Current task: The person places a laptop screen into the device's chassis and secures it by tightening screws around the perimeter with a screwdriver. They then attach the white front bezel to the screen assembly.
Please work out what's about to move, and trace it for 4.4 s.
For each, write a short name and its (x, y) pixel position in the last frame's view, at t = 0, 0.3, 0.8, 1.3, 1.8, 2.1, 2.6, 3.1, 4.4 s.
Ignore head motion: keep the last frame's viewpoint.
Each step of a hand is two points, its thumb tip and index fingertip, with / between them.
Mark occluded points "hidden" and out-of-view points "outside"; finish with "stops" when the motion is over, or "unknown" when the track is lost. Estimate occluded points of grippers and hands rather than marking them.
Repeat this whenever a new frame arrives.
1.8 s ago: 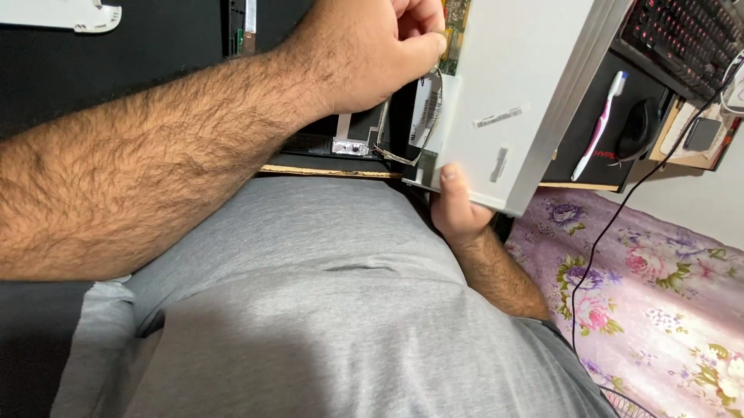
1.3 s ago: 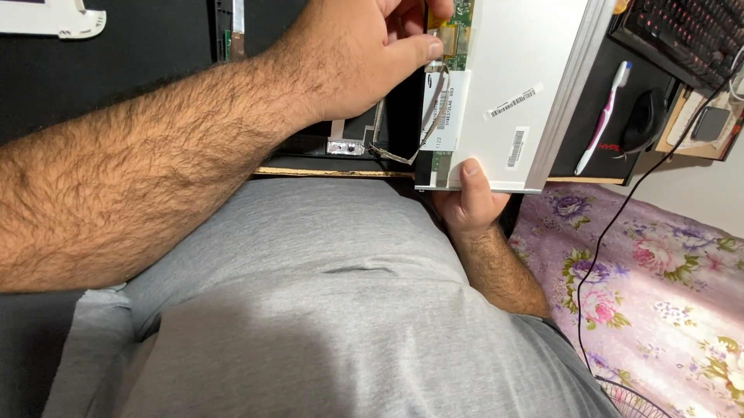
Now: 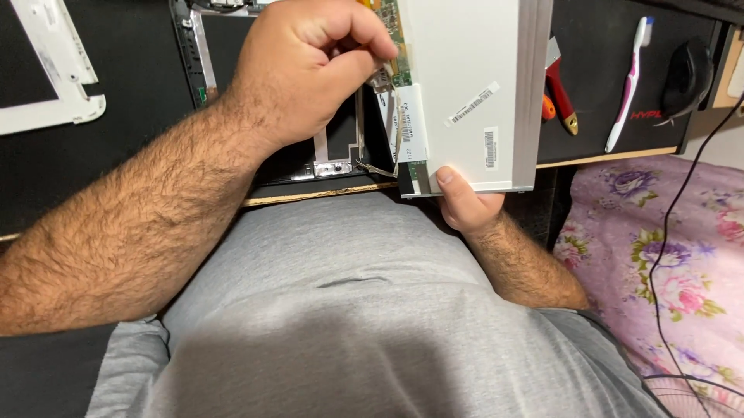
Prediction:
laptop LCD screen panel: (465, 75) (454, 74) (448, 73) (447, 75) (450, 78) (451, 76) (445, 72) (358, 98) (328, 107)
left hand: (365, 53)/(390, 53) (363, 57)/(389, 57) (366, 57)/(388, 57) (373, 68)/(384, 71) (388, 70)/(366, 58) (393, 72)/(363, 62) (385, 64)/(358, 61) (342, 82)/(340, 8) (227, 79)/(218, 9)
right hand: (444, 171)/(485, 121) (439, 170)/(468, 121) (432, 171)/(443, 140) (453, 167)/(474, 116) (453, 167)/(478, 109) (462, 161)/(476, 90) (444, 167)/(461, 128) (433, 131)/(437, 104) (422, 129)/(420, 80)

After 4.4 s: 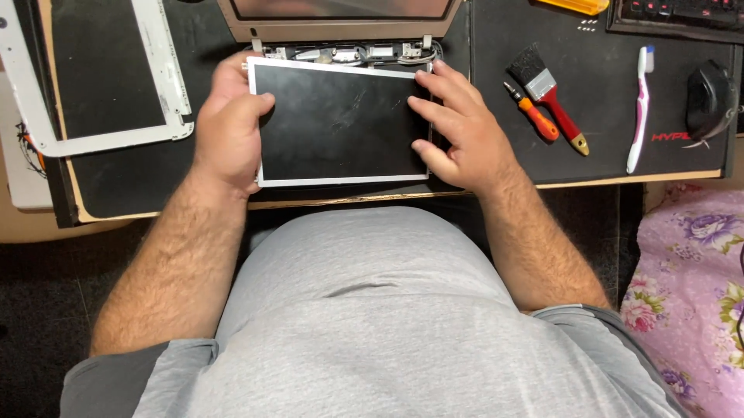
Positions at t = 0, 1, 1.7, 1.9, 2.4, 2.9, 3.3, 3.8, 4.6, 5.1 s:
left hand: (266, 102)/(265, 59) (333, 181)/(316, 104) (308, 195)/(271, 124) (301, 191)/(275, 125) (299, 189)/(276, 127) (292, 181)/(274, 126) (289, 178)/(272, 125) (264, 166)/(260, 124) (290, 159)/(265, 112) (334, 139)/(319, 75)
right hand: (416, 140)/(410, 100) (403, 175)/(421, 136) (414, 172)/(422, 148) (416, 171)/(423, 146) (419, 166)/(424, 150) (415, 165)/(421, 146) (448, 137)/(434, 134) (433, 154)/(437, 145) (430, 155)/(439, 152) (378, 110)/(382, 48)

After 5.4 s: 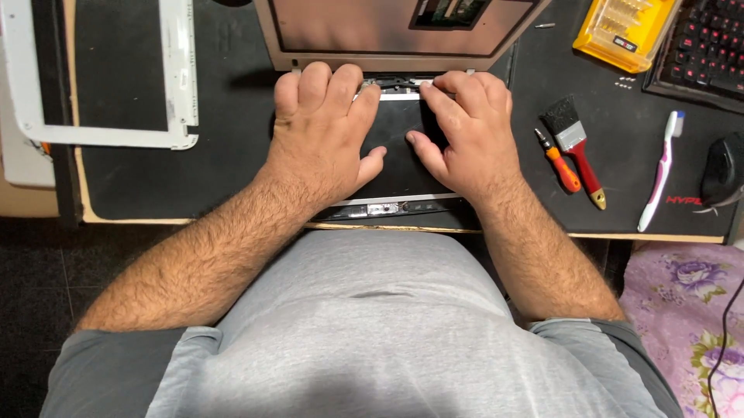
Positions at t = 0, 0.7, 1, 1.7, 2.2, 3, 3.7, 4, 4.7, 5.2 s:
orange-handled screwdriver: (558, 163) (558, 163) (558, 163) (558, 163) (558, 163) (558, 163) (558, 163) (546, 145) (659, 157) (683, 114)
left hand: (380, 155)/(370, 91) (366, 138)/(363, 91) (373, 135)/(369, 83) (372, 125)/(372, 96) (373, 133)/(373, 95) (437, 155)/(449, 89) (427, 131)/(442, 83) (419, 130)/(440, 102) (443, 145)/(443, 145) (442, 144)/(444, 145)
right hand: (409, 131)/(424, 87) (380, 134)/(406, 84) (383, 136)/(393, 84) (381, 137)/(391, 91) (481, 122)/(488, 93) (470, 175)/(484, 138) (451, 131)/(460, 96) (540, 136)/(539, 124) (665, 166)/(685, 167) (694, 115)/(704, 111)

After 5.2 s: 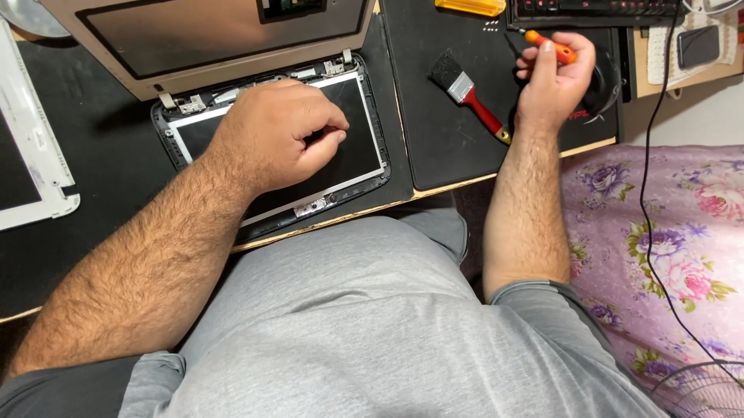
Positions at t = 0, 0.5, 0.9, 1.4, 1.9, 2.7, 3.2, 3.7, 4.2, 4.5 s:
orange-handled screwdriver: (546, 45) (551, 48) (472, 109) (427, 130) (426, 128) (421, 140) (419, 138) (423, 68) (407, 66) (405, 66)
tiny silver screw: hidden (508, 26) (399, 89) (351, 122) (351, 121) (350, 134) (354, 144) (353, 83) (346, 76) (345, 76)
left hand: (338, 130)/(341, 130) (339, 131)/(340, 130) (347, 128)/(355, 110) (350, 123)/(356, 118) (344, 122)/(353, 121) (348, 131)/(357, 134) (353, 139)/(354, 142) (342, 143)/(341, 103) (341, 160)/(326, 117) (340, 159)/(327, 115)
right hand: (550, 44)/(556, 39) (553, 50)/(562, 44) (471, 122)/(486, 108) (413, 146)/(427, 136) (411, 147)/(423, 135) (404, 154)/(413, 148) (394, 149)/(411, 132) (403, 74)/(437, 25) (383, 62)/(396, 28) (385, 62)/(398, 31)

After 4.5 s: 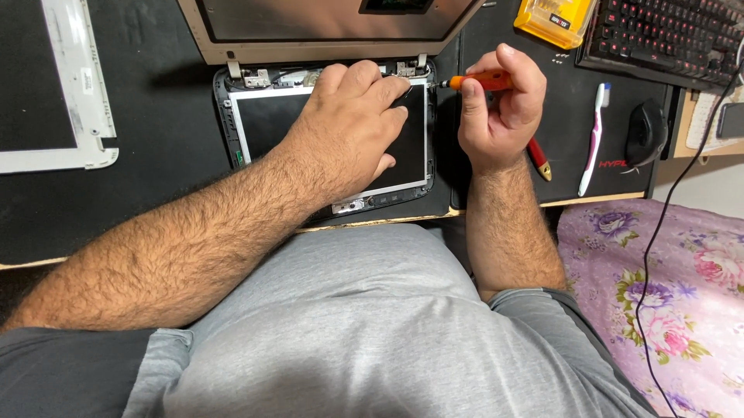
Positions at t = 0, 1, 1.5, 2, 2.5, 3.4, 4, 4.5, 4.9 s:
right hand: (474, 79)/(502, 53) (484, 91)/(507, 56) (475, 86)/(487, 97) (475, 73)/(500, 95) (474, 68)/(506, 78) (495, 78)/(506, 64) (467, 74)/(501, 72) (467, 70)/(500, 70) (453, 70)/(492, 72)

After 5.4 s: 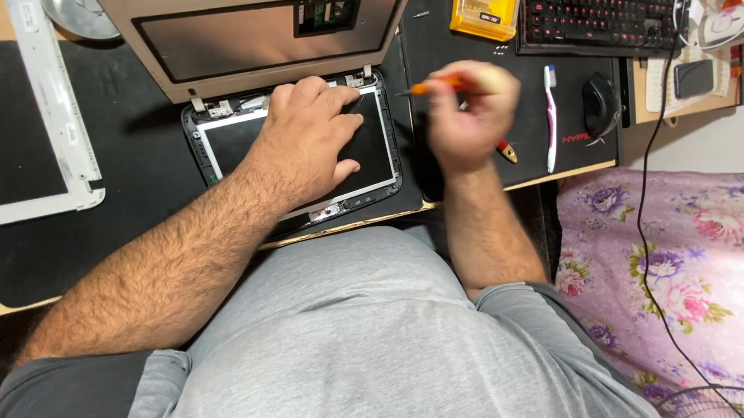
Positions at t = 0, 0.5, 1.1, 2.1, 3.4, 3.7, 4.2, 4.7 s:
orange-handled screwdriver: (439, 85) (552, 63) (545, 62) (447, 110) (429, 118) stops
tiny silver screw: hidden hidden (497, 53) (381, 120) (375, 129) stops
left hand: (356, 173)/(354, 124) (357, 175)/(355, 125) (356, 175)/(354, 127) (373, 143)/(377, 122) (366, 131)/(372, 132) (366, 124)/(376, 122) (367, 127)/(379, 111) (368, 127)/(379, 110)
right hand: (433, 74)/(443, 77) (569, 58)/(580, 56) (560, 58)/(569, 56) (475, 104)/(486, 93) (451, 112)/(463, 101) (454, 114)/(466, 102) (452, 119)/(469, 109) (450, 123)/(469, 113)

